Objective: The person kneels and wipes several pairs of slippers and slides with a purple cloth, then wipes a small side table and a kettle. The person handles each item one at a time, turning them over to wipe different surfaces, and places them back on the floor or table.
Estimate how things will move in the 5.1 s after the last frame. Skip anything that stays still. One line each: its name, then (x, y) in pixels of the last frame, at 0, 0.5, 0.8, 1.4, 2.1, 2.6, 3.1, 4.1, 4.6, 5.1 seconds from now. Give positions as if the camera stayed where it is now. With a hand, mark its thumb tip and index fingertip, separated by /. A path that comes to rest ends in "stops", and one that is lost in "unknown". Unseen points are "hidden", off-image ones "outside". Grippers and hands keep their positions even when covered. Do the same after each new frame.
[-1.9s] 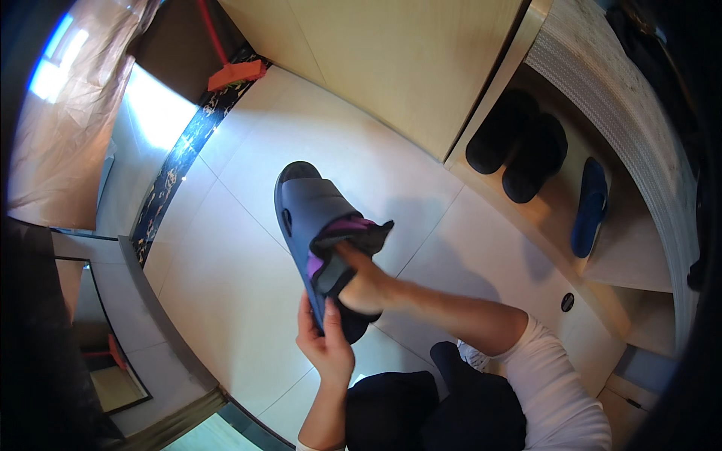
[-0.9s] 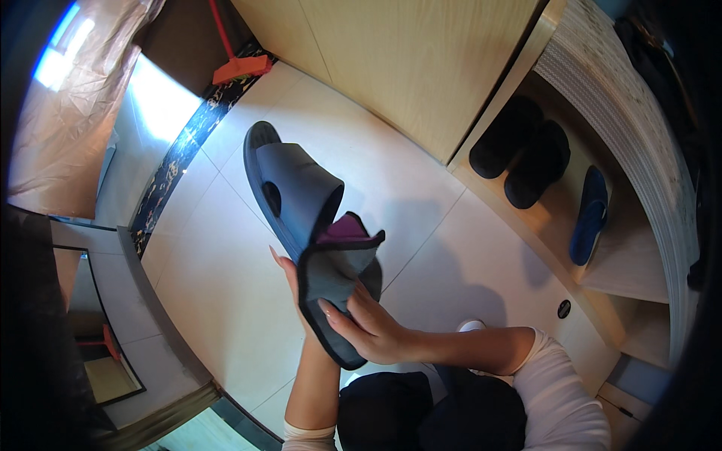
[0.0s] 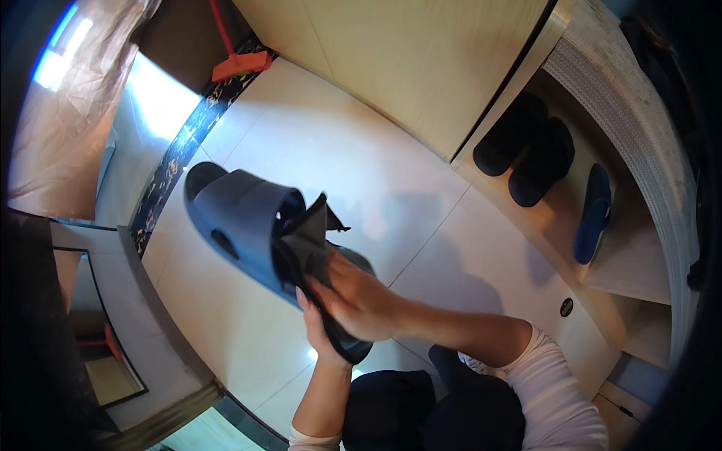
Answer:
blue slide slipper: (262, 231) (298, 225) (272, 228) (302, 201) (326, 198) (315, 203) (357, 251) (400, 253) (474, 245) (566, 237)
purple and grey cloth: (310, 254) (360, 266) (355, 264) (367, 240) (363, 258) (352, 277) (379, 201) (391, 193) (464, 195) (514, 288)
left hand: (292, 302)/(298, 261) (319, 294)/(330, 270) (292, 288)/(302, 259) (322, 251)/(305, 238) (334, 280)/(349, 261) (311, 281)/(327, 251) (349, 305)/(365, 289) (399, 332)/(388, 323) (426, 311)/(418, 318) (525, 283)/(518, 270)
right hand: (319, 297)/(305, 279) (351, 269)/(341, 264) (349, 272)/(337, 261) (360, 255)/(346, 244) (344, 297)/(355, 238) (335, 305)/(349, 251) (351, 230)/(360, 183) (388, 173)/(381, 179) (489, 179)/(461, 193) (523, 273)/(507, 270)

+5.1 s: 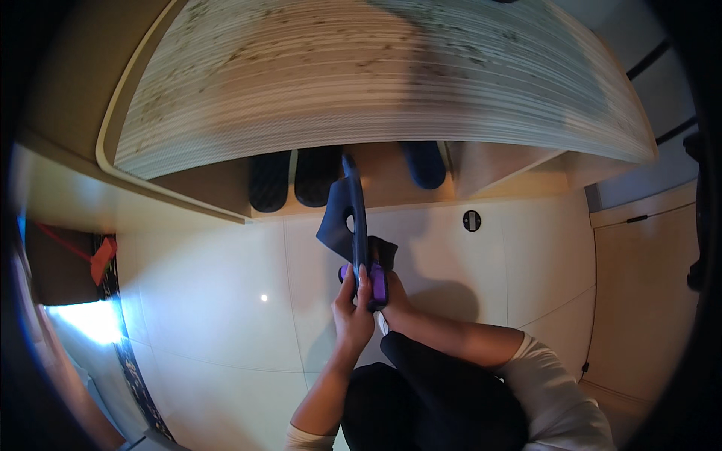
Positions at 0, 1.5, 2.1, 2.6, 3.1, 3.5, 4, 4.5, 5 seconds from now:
blue slide slipper: (347, 223) (381, 197) (376, 185) (374, 181) (366, 175) (366, 175) (366, 175) hidden hidden
blue slide slipper: (424, 163) (420, 194) (422, 186) (415, 180) (407, 175) (407, 175) (407, 175) hidden hidden
purple and grey cloth: (375, 276) (410, 232) (403, 240) (405, 241) (385, 282) (339, 294) (168, 301) hidden (70, 31)
left hand: (366, 276)/(361, 263) (386, 211)/(351, 202) (388, 227)/(367, 199) (393, 234)/(371, 196) (367, 269)/(360, 267) (303, 295)/(297, 291) (223, 331)/(206, 305) (120, 377)/(76, 351) (52, 271)/(38, 252)
right hand: (366, 262)/(360, 264) (405, 191)/(436, 173) (400, 215)/(429, 201) (395, 205)/(429, 184) (397, 249)/(392, 250) (365, 247)/(349, 255) (266, 277)/(259, 277) unknown

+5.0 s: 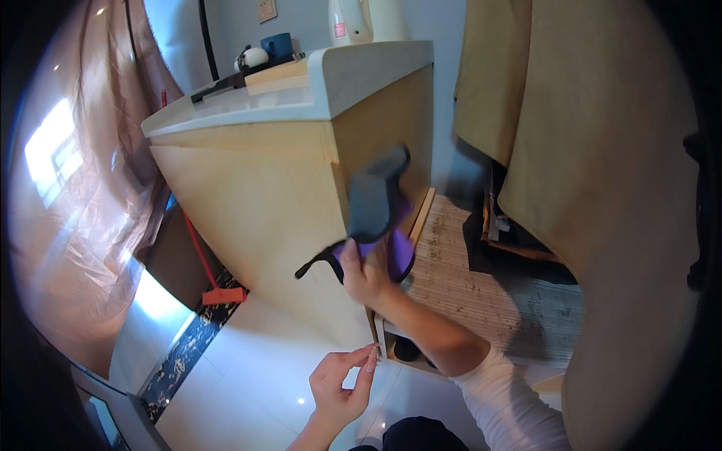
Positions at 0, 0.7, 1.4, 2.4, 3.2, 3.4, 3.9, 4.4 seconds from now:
purple and grey cloth: (376, 220) (393, 152) (384, 141) (414, 244) (419, 63) (430, 59) (419, 97) outside
left hand: (370, 358)/(369, 348) (406, 296)/(400, 292) (420, 323)/(419, 308) (434, 290)/(430, 261) (407, 247)/(389, 222) (402, 259)/(382, 234) (432, 309)/(396, 250) (155, 374)/(120, 318)
right hand: (339, 252)/(363, 214) (356, 191)/(383, 148) (347, 188)/(353, 146) (397, 242)/(408, 226) (405, 46)/(411, 43) (421, 52)/(428, 53) (408, 101)/(407, 116) (232, 37)/(270, 8)

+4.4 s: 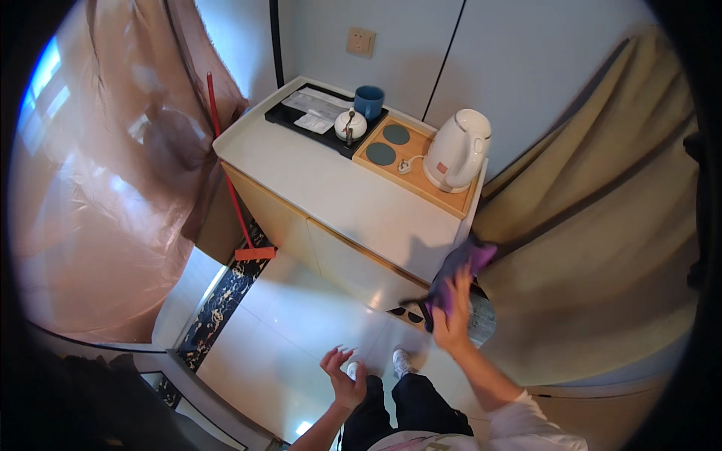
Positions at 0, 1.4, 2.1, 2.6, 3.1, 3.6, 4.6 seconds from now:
purple and grey cloth: (455, 278) (266, 149) (287, 91) (305, 94) (252, 132) (249, 111) (276, 132)
left hand: (362, 363)/(343, 351) (241, 204)/(238, 203) (239, 132)/(237, 129) (241, 131)/(240, 129) (229, 120)/(227, 114) (259, 115)/(260, 107) (277, 124)/(286, 131)
right hand: (439, 301)/(447, 274) (255, 167)/(261, 148) (288, 84)/(289, 88) (290, 102)/(302, 93) (236, 140)/(246, 135) (235, 131)/(249, 118) (253, 145)/(256, 137)

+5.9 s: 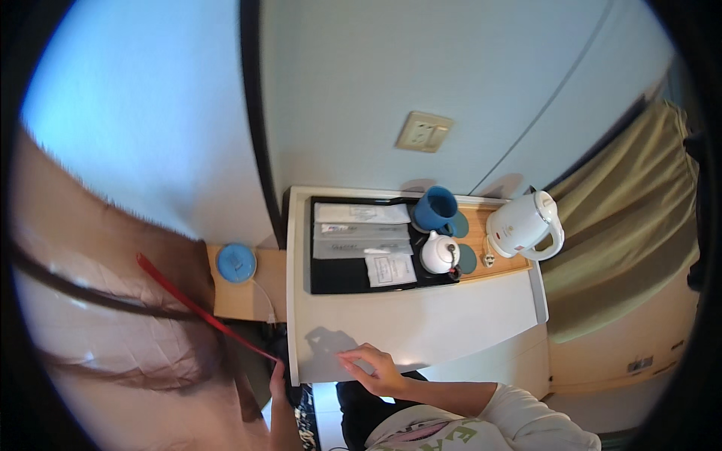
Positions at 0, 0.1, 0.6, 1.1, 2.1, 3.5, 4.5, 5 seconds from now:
purple and grey cloth: (290, 381) (270, 375) (491, 259) (576, 236) (560, 264) (520, 304) (538, 299) (541, 324)
white electric kettle: (523, 225) (523, 225) (523, 225) (523, 225) (522, 222) (479, 339) (502, 316) (499, 308)
left hand: (279, 360)/(292, 357) (258, 369)/(270, 353) (490, 323)/(483, 283) (529, 252)/(518, 255) (518, 219)/(514, 223) (469, 353)/(461, 350) (493, 325)/(484, 337) (486, 318)/(480, 325)
right hand: (346, 366)/(340, 355) (356, 360)/(348, 350) (515, 280)/(480, 261) (583, 247)/(568, 236) (565, 276)/(553, 265) (494, 330)/(496, 312) (526, 299)/(525, 290) (527, 332)/(543, 314)

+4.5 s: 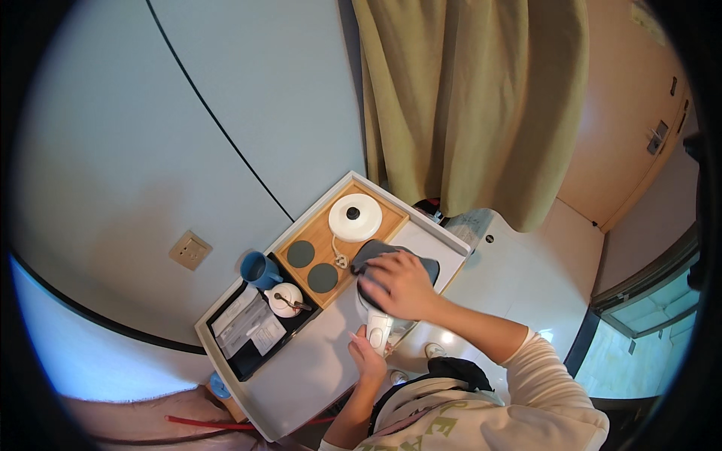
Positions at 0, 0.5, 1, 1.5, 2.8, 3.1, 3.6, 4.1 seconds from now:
purple and grey cloth: (395, 268) (430, 283) (418, 276) (433, 290) (418, 265) (403, 259) (452, 266) (441, 267)
white electric kettle: (378, 307) (380, 296) (380, 298) (377, 295) (388, 286) (385, 287) (404, 272) (403, 278)
left hand: (351, 334)/(381, 333) (348, 329)/(371, 325) (346, 334)/(369, 328) (350, 325)/(364, 316) (364, 281)/(355, 259) (362, 279)/(352, 258) (385, 268)/(361, 257) (385, 259)/(381, 249)
right hand: (369, 287)/(369, 274) (409, 309)/(424, 273) (408, 277)/(402, 260) (418, 288)/(418, 269) (400, 306)/(408, 266) (391, 315)/(395, 266) (473, 260)/(459, 257) (421, 262)/(425, 257)

